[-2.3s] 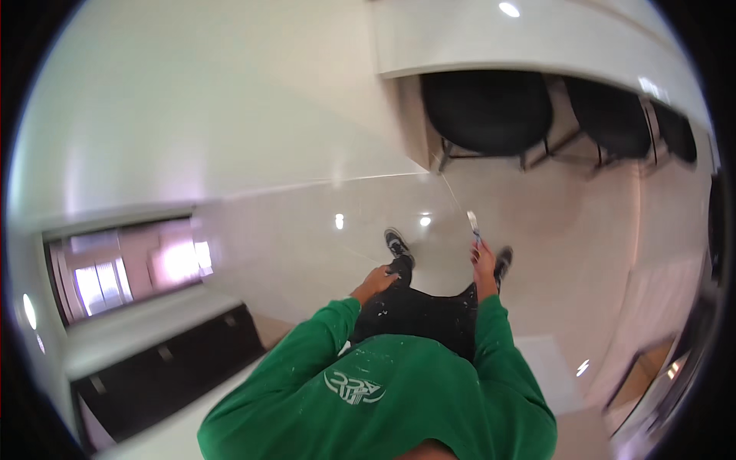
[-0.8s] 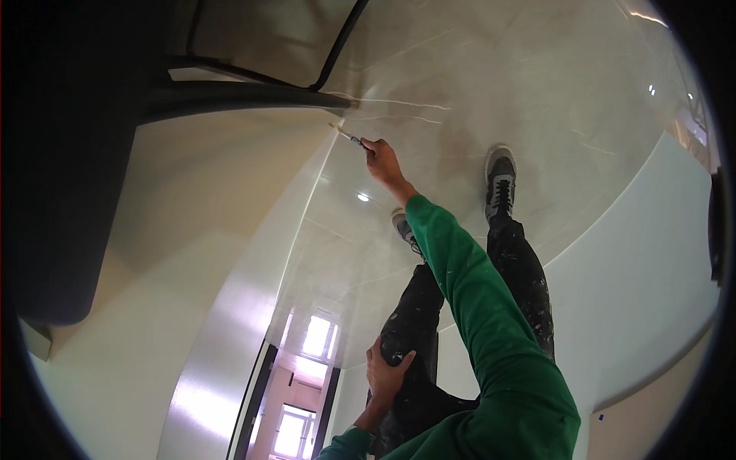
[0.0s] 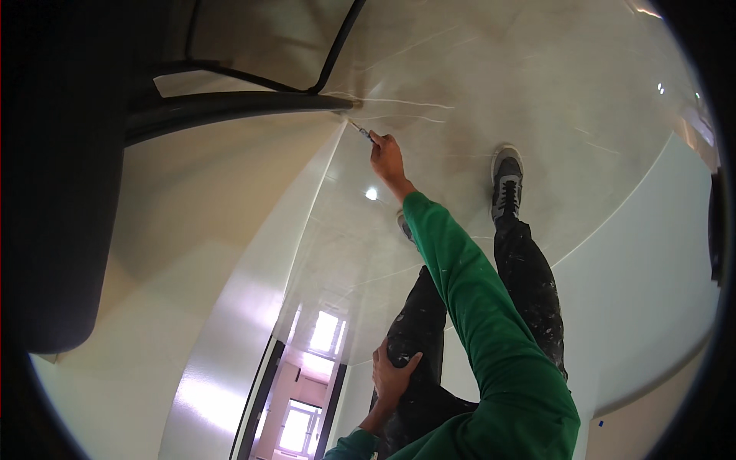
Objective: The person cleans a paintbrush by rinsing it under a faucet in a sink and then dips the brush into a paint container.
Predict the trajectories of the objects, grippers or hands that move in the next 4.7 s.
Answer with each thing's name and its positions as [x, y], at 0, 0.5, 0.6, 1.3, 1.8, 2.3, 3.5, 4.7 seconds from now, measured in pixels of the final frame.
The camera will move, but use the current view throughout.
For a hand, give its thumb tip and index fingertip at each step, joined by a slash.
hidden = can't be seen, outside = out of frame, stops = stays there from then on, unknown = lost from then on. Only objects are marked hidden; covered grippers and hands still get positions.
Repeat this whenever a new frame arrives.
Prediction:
small paintbrush with blue and yellow handle: [367, 133] [365, 141] [358, 146] [352, 158] [350, 161] [527, 246] hidden hidden
right hand: [377, 144]/[371, 133] [377, 151]/[369, 142] [376, 156]/[369, 145] [360, 172]/[358, 158] [358, 175]/[357, 162] [532, 267]/[536, 260] unknown

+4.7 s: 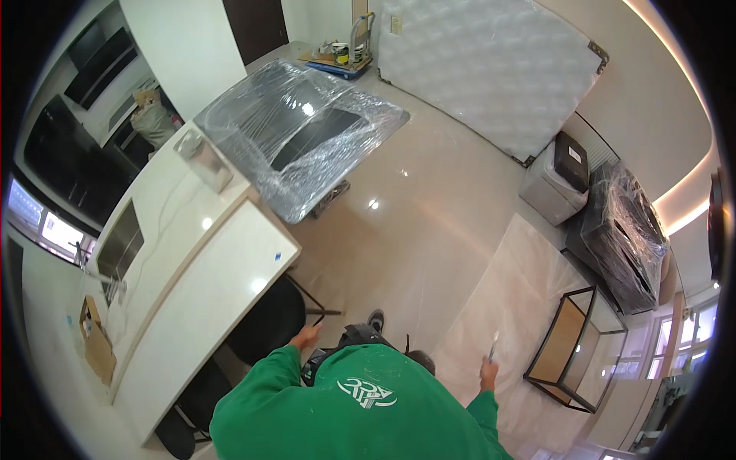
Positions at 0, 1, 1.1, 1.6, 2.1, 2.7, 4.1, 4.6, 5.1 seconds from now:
small paintbrush with blue and yellow handle: [492, 351] [496, 120] [489, 117] [437, 75] [395, 48] hidden [226, 66] [149, 126] [125, 150]
left hand: [322, 324]/[318, 337] [382, 123]/[378, 127] [388, 108]/[385, 112] [379, 105]/[375, 110] [404, 129]/[411, 132] [302, 67]/[301, 73] [203, 84]/[204, 91] [186, 103]/[190, 108] [123, 155]/[124, 161]
right hand: [484, 355]/[483, 364] [491, 131]/[494, 136] [490, 119]/[492, 123] [460, 112]/[464, 114] [397, 51]/[402, 51] [370, 60]/[374, 60] [228, 67]/[232, 64] [151, 124]/[153, 123] [127, 150]/[130, 147]

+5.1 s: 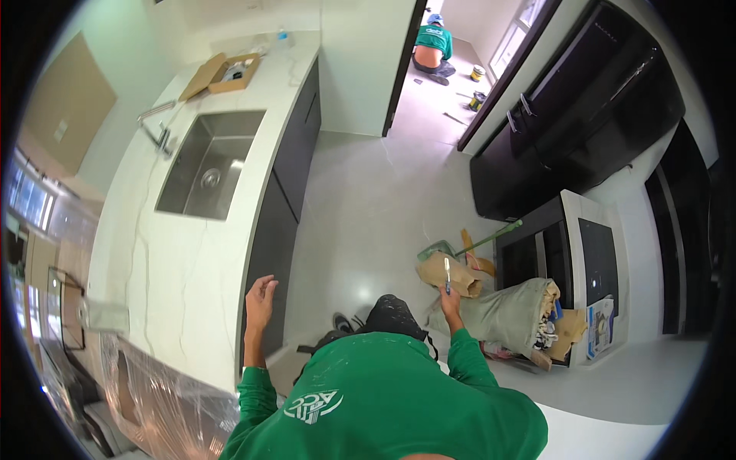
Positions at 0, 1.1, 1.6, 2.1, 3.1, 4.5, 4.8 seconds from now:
small paintbrush with blue and yellow handle: [447, 281] [236, 117] [226, 130] [220, 144] [231, 170] [234, 181] [230, 175]
left hand: [271, 284]/[270, 279] [164, 159]/[167, 162] [163, 129]/[165, 132] [164, 125]/[165, 129] [215, 181]/[221, 173] [213, 180]/[219, 174] [210, 175]/[218, 172]
right hand: [440, 284]/[443, 293] [241, 118]/[242, 122] [229, 131]/[232, 134] [220, 145]/[221, 148] [213, 169]/[219, 171] [213, 174]/[216, 183] [212, 171]/[213, 181]

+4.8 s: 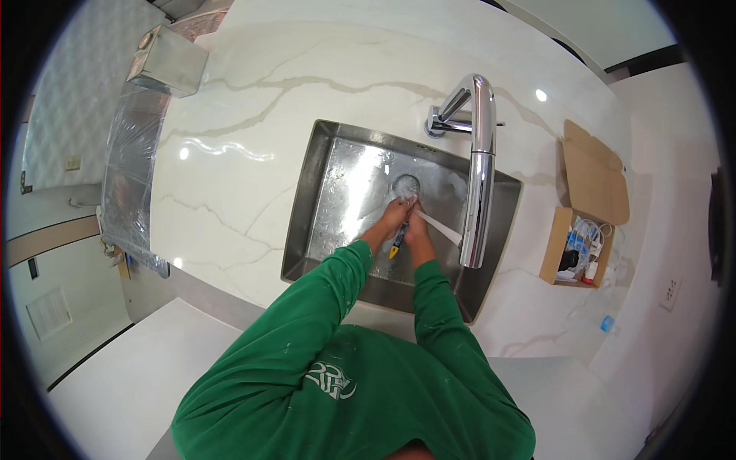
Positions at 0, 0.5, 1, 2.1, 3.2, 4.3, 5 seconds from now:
small paintbrush with blue and yellow handle: [400, 232] [404, 230] hidden [392, 220] [386, 213] hidden hidden
left hand: [408, 194]/[413, 206] [407, 191]/[417, 201] [410, 194]/[416, 206] [409, 177]/[421, 190] [418, 171]/[416, 183] [406, 164]/[413, 175] [411, 172]/[419, 183]
right hand: [416, 197]/[402, 196] [407, 205]/[406, 195] [403, 217]/[406, 204] [405, 182]/[405, 183] [415, 190]/[401, 187] [413, 178]/[411, 177] [411, 184]/[420, 179]

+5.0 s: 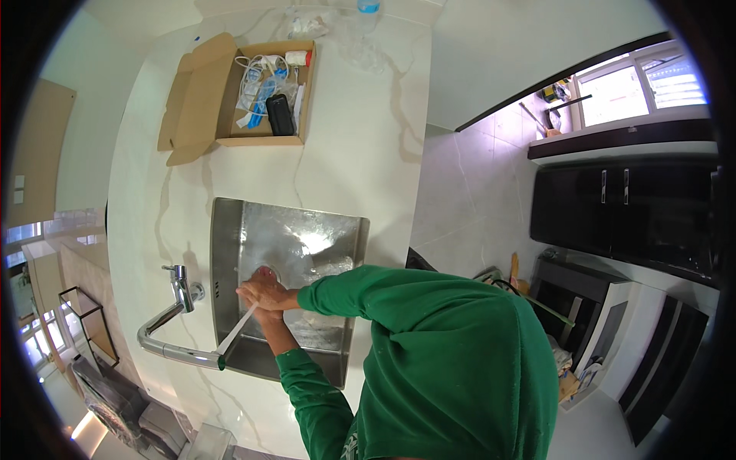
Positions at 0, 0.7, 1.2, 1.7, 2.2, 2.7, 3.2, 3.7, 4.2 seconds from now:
small paintbrush with blue and yellow handle: hidden [285, 304] [280, 292] [280, 294] [281, 297] [282, 300] [293, 295] [297, 281] [307, 291]
chrome faucet lever handle: [174, 269] [174, 269] [174, 269] [174, 269] [174, 269] [174, 269] [168, 287] [166, 323] [185, 357]
left hand: [243, 290]/[253, 275] [250, 284]/[256, 278] [246, 292]/[254, 278] [259, 290]/[263, 279] [256, 291]/[264, 277] [256, 280]/[261, 278] [266, 283]/[268, 275] [267, 271]/[270, 266] [273, 298]/[279, 289]
right hand: [247, 297]/[243, 287] [253, 288]/[257, 286] [249, 290]/[253, 290] [252, 299]/[256, 298] [254, 298]/[254, 296] [226, 286]/[224, 282] [180, 268]/[179, 268] [160, 267]/[167, 261] [302, 294]/[314, 290]

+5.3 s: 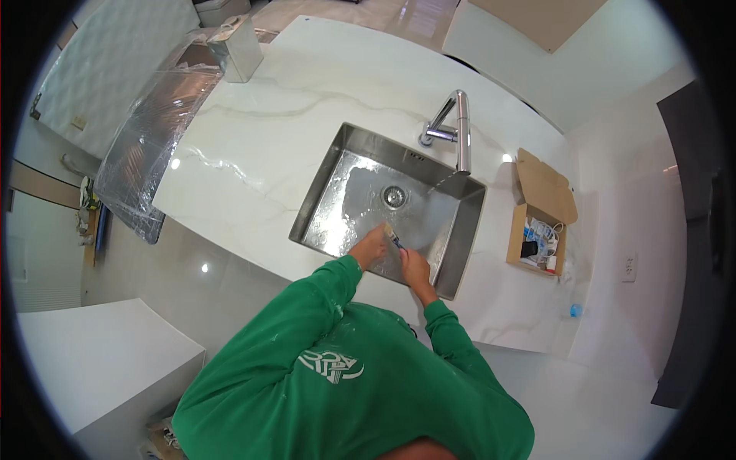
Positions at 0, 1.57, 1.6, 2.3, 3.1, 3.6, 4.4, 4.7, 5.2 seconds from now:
small paintbrush with blue and yellow handle: [397, 242] [322, 204] [299, 204] [85, 209] [62, 241] [55, 226] [75, 227] stops
left hand: [386, 221]/[389, 235] [232, 266]/[240, 260] [222, 273]/[230, 270] [191, 357]/[198, 357] [125, 326]/[130, 327] [80, 283]/[87, 289] [76, 251]/[81, 269] stops
right hand: [404, 254]/[408, 260] [333, 191]/[337, 189] [318, 190]/[324, 186] [108, 203]/[109, 196] [78, 239]/[80, 239] [67, 228]/[69, 228] [85, 235]/[87, 232] [90, 231]/[92, 228] [80, 208]/[83, 211]

